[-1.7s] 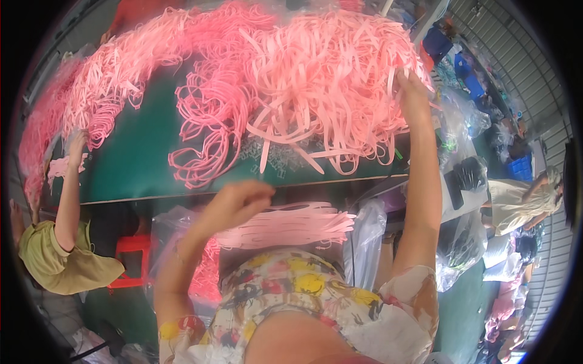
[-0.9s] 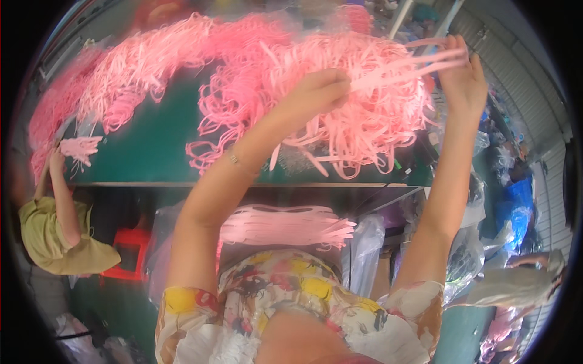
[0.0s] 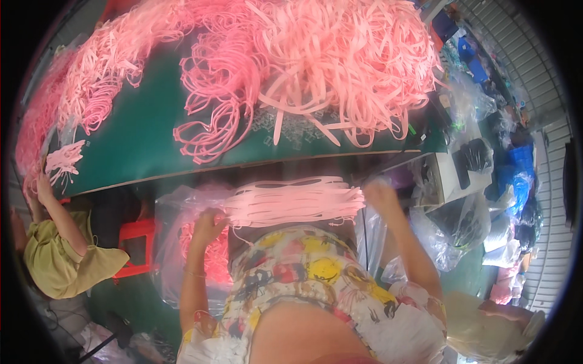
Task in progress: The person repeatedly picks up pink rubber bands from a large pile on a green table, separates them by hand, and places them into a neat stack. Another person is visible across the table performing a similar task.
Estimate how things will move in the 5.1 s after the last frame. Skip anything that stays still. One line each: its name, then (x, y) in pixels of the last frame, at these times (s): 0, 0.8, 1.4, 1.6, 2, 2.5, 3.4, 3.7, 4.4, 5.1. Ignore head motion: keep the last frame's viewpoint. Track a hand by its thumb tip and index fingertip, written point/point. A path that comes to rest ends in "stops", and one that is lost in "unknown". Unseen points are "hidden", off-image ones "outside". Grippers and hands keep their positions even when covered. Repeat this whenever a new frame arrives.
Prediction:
bunch of light pink bands: hidden (406, 42) (392, 56) (362, 82) (315, 158) (290, 204) hidden hidden hidden hidden
bunch of light pink bands: hidden hidden hidden hidden hidden hidden hidden hidden (355, 54) (388, 35)
left hand: (225, 219)/(222, 214) (349, 88)/(351, 86) (388, 56)/(384, 70) (315, 115)/(316, 121) (242, 185)/(245, 182) (236, 213)/(235, 212) (225, 212)/(221, 202) (282, 202)/(284, 190) (343, 28)/(353, 36) outside/(421, 7)
right hand: (362, 199)/(362, 192) (417, 33)/(409, 36) (398, 58)/(364, 49) (414, 51)/(392, 39) (402, 126)/(392, 114) (357, 194)/(353, 194) (364, 175)/(359, 172) (333, 84)/(344, 74) (358, 60)/(366, 53) (416, 40)/(386, 41)

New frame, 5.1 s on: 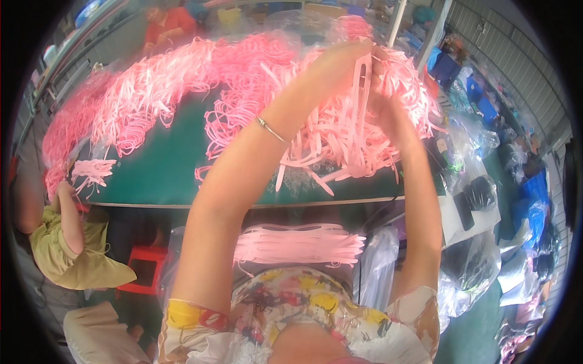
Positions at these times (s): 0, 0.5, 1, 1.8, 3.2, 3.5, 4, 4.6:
bunch of light pink bands: (362, 91) (414, 70) (433, 84) (402, 87) (294, 253) hidden hidden hidden
left hand: (368, 44)/(384, 59) (383, 117)/(384, 120) (361, 75)/(361, 72) (350, 60)/(349, 60) (245, 252)/(243, 246) (241, 253)/(240, 248) (259, 250)/(261, 239) (269, 249)/(275, 241)
right hand: (388, 90)/(365, 96) (457, 13)/(449, 12) (499, 73)/(492, 66) (461, 110)/(458, 110) (355, 251)/(354, 249) (358, 260)/(357, 260) (314, 105)/(322, 102) (344, 66)/(345, 67)

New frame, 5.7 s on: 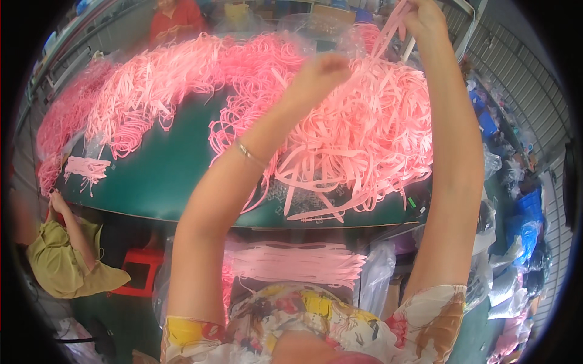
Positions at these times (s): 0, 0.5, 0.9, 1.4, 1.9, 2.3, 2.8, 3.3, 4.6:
bunch of light pink bands: (388, 32) (373, 52) (373, 56) (373, 55) (368, 61) (367, 64) (400, 57) (393, 154) hidden
left hand: (347, 76)/(347, 63) (357, 95)/(358, 85) (359, 93)/(349, 92) (354, 88)/(355, 78) (342, 95)/(341, 90) (331, 110)/(332, 103) (348, 91)/(352, 90) (309, 180)/(333, 164) (215, 262)/(211, 255)
right hand: outside (387, 14)/(383, 0) (390, 20)/(388, 6) (405, 23)/(407, 10) (397, 26)/(397, 12) (398, 21)/(401, 9) (456, 28)/(449, 17) (400, 83)/(379, 64) (357, 213)/(358, 205)

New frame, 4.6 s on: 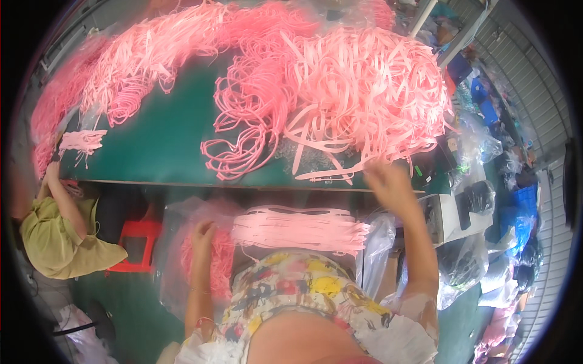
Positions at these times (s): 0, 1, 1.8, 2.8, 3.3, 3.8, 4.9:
bunch of light pink bands: hidden (393, 20) (408, 18) (304, 145) (290, 198) (282, 213) (276, 191)
left hand: (216, 227)/(212, 220) (304, 152)/(308, 144) (383, 54)/(385, 47) (218, 128)/(224, 131) (211, 196)/(212, 189) (239, 183)/(247, 174) (233, 222)/(247, 215)
right hand: (369, 175)/(369, 167) (407, 12)/(406, 13) (441, 22)/(434, 17) (402, 156)/(388, 151) (366, 198)/(359, 194) (304, 271)/(288, 255) (340, 118)/(319, 100)

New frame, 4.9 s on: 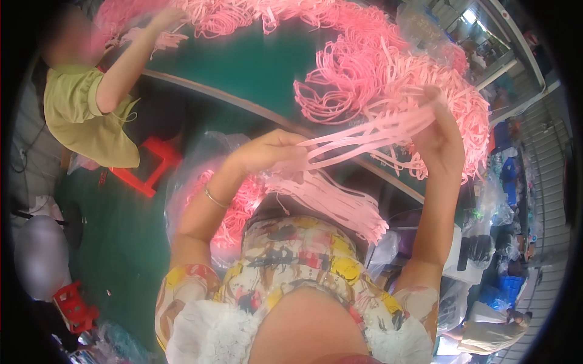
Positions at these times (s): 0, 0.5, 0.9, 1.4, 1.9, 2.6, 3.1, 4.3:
bunch of light pink bands: (366, 138) (346, 189) (340, 197) (335, 198) (329, 198) hidden hidden hidden
bunch of light pink bands: hidden hidden hidden hidden hidden hidden (465, 91) (459, 54)
left hand: (305, 153)/(316, 156) (287, 170)/(293, 172) (282, 176)/(291, 179) (280, 170)/(287, 169) (276, 172)/(282, 166) (353, 176)/(360, 172) (420, 85)/(422, 83) (423, 4)/(414, 2)
right hand: (440, 104)/(426, 87) (408, 211)/(404, 203) (398, 224)/(398, 217) (387, 231)/(389, 226) (378, 245)/(378, 242) (418, 104)/(419, 107) (472, 83)/(469, 82) (491, 98)/(483, 98)

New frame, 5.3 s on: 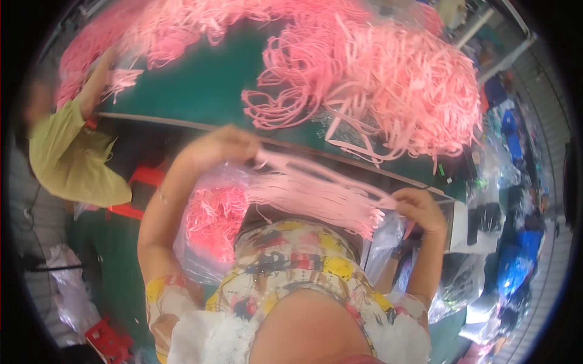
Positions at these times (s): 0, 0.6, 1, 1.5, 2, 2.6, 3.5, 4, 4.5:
bunch of light pink bands: (323, 177) (307, 199) hidden hidden hidden hidden hidden hidden hidden
bunch of light pink bands: hidden hidden hidden (423, 54) (462, 17) (499, 91) (351, 141) (342, 182) (289, 144)
left hand: (256, 156)/(260, 158) (243, 193)/(243, 186) (286, 179)/(292, 170) (336, 106)/(340, 99) (431, 46)/(428, 33) (474, 117)/(478, 122) (255, 132)/(268, 121) (330, 193)/(350, 180) (266, 80)/(297, 72)
right hand: (397, 206)/(392, 200) (365, 219)/(367, 210) (388, 73)/(394, 71) (427, 40)/(426, 42) (479, 21)/(471, 13) (533, 84)/(524, 62) (442, 171)/(439, 155) (369, 160)/(351, 152) (311, 212)/(303, 203)

